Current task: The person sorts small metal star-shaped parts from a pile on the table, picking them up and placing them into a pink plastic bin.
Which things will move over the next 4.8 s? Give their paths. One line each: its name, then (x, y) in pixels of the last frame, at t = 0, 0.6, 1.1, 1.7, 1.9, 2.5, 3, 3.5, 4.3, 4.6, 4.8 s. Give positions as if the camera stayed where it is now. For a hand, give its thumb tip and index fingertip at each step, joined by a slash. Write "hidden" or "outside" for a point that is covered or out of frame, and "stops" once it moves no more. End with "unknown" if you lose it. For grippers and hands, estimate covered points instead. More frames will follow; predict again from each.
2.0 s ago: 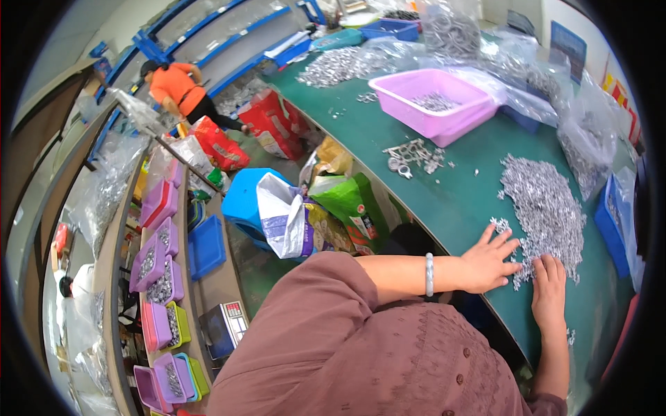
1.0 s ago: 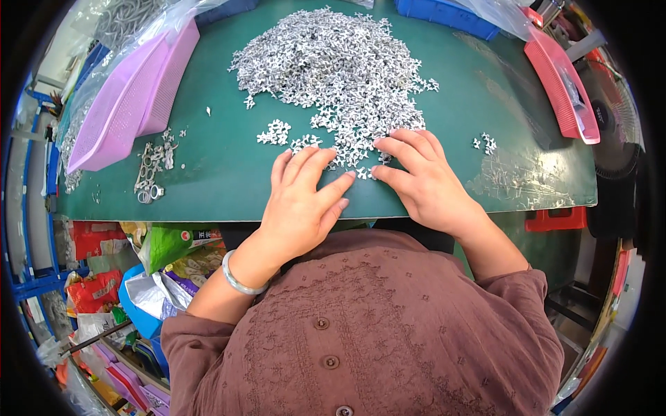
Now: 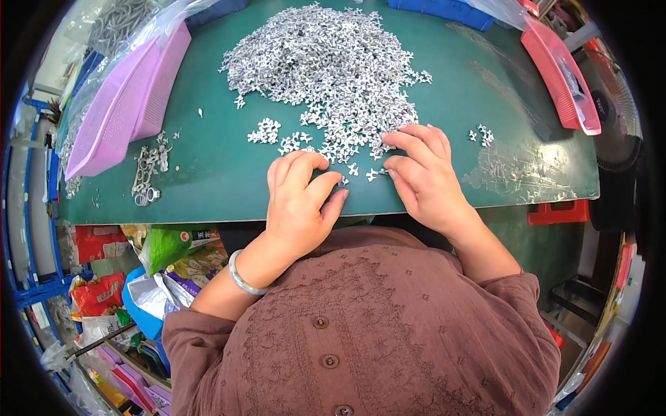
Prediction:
small silver star-shaped metal part: (342, 180) (344, 185) (345, 185) (350, 193) (350, 193) (350, 193) (350, 193) (350, 193) (350, 193) hidden hidden
small silver star-shaped metal part: (383, 171) (387, 186) stops
left hand: (336, 194)/(335, 177) (326, 199)/(326, 182) (328, 204)/(333, 189) (344, 204)/(348, 178) (346, 201)/(348, 172) (333, 185)/(337, 163) (331, 186)/(335, 167) (333, 188)/(339, 167) (337, 193)/(342, 174) (351, 198)/(354, 171) (357, 194)/(363, 168)
right hand: (390, 176)/(387, 166) (415, 181)/(406, 173) (387, 200)/(382, 175) (364, 201)/(359, 167) (364, 189)/(365, 160) (387, 178)/(376, 163) (374, 180)/(370, 168) (381, 166)/(366, 160) (398, 163)/(375, 153) (404, 165)/(388, 154) (395, 167)/(385, 156)

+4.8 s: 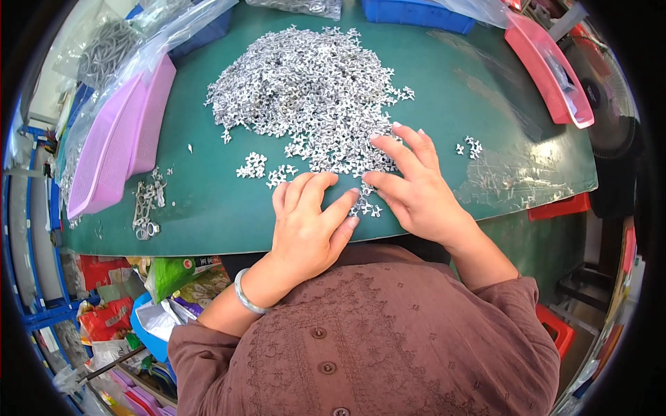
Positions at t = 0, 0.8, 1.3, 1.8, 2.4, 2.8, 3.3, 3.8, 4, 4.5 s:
left hand: (348, 220)/(352, 193) (353, 217)/(355, 187) (363, 217)/(363, 186) (363, 218)/(364, 194) (366, 221)/(370, 190) (365, 213)/(367, 179) (366, 211)/(366, 180) (369, 218)/(373, 188) (374, 218)/(381, 188) (381, 205)/(384, 170)
right hand: (384, 189)/(373, 180) (394, 194)/(393, 183) (391, 195)/(390, 184) (392, 194)/(394, 188) (394, 201)/(392, 192) (402, 190)/(398, 182) (396, 190)/(399, 180) (400, 192)/(402, 184) (402, 193)/(404, 186) (410, 183)/(408, 170)

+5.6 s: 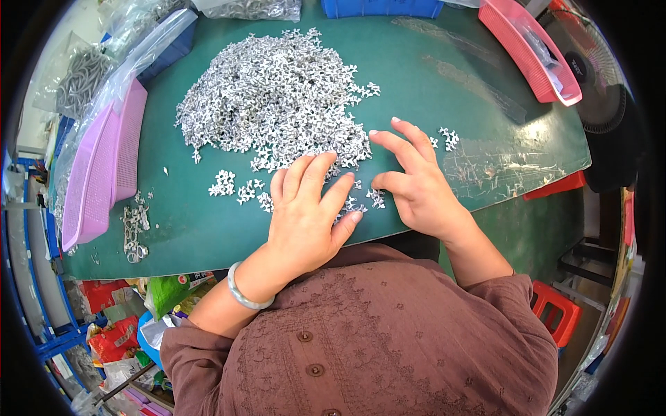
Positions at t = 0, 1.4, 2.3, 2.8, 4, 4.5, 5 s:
left hand: (351, 213)/(348, 181) (356, 204)/(354, 175) (353, 204)/(351, 179) (351, 205)/(352, 181) (344, 204)/(347, 174) (343, 201)/(346, 171) (343, 208)/(350, 186)
right hand: (392, 184)/(374, 178) (397, 167)/(383, 155) (394, 176)/(371, 164) (396, 172)/(380, 166) (392, 176)/(372, 166) stops

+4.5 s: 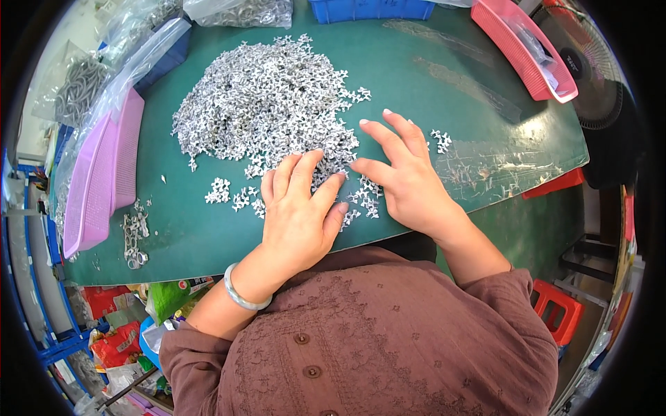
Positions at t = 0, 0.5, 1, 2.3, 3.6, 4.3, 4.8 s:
left hand: (336, 206)/(338, 176) (336, 213)/(342, 191) (328, 208)/(334, 190) (335, 199)/(342, 167) (345, 193)/(347, 163) (316, 199)/(320, 169) (313, 204)/(321, 178)
right hand: (383, 177)/(361, 169) (383, 177)/(365, 171) (379, 182)/(352, 175) (387, 170)/(364, 159) (392, 162)/(374, 152) (385, 174)/(363, 168) (378, 179)/(354, 172)

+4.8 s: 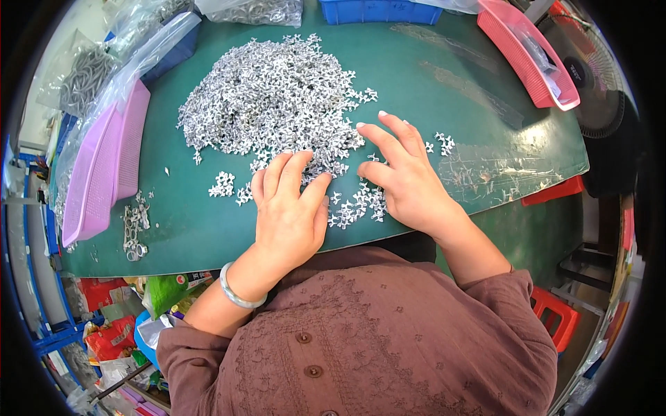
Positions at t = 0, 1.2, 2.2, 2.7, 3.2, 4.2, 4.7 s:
left hand: (318, 201)/(326, 176) (314, 203)/(324, 181) (347, 182)/(345, 165) (343, 176)/(342, 169) (325, 179)/(334, 164) (300, 204)/(306, 185) (302, 206)/(307, 187)
right hand: (382, 179)/(359, 171) (375, 176)/(350, 166) (372, 171)/(363, 162) (369, 168)/(365, 164) (363, 175)/(356, 165) stops

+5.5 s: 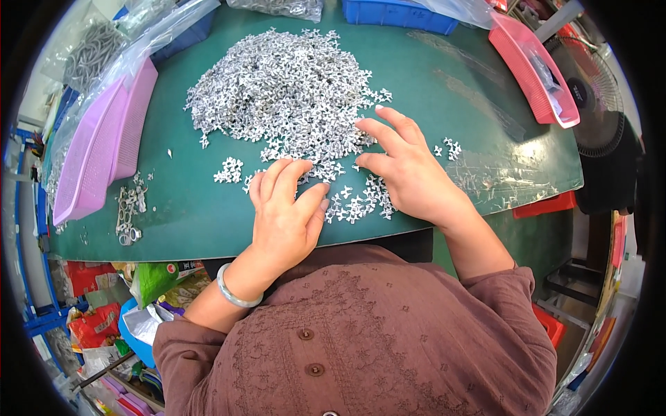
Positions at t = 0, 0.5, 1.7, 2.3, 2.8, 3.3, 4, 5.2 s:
left hand: (318, 203)/(323, 188) (322, 205)/(324, 182) (295, 200)/(306, 183) (301, 205)/(314, 187) (307, 211)/(320, 191) (322, 210)/(330, 187) (313, 202)/(318, 182) unknown
right hand: (384, 174)/(365, 167) (367, 180)/(347, 172) (356, 184)/(336, 180) (360, 174)/(340, 166) (369, 179)/(350, 173) (376, 179)/(362, 176) (367, 173)/(346, 165) (375, 175)/(363, 170)

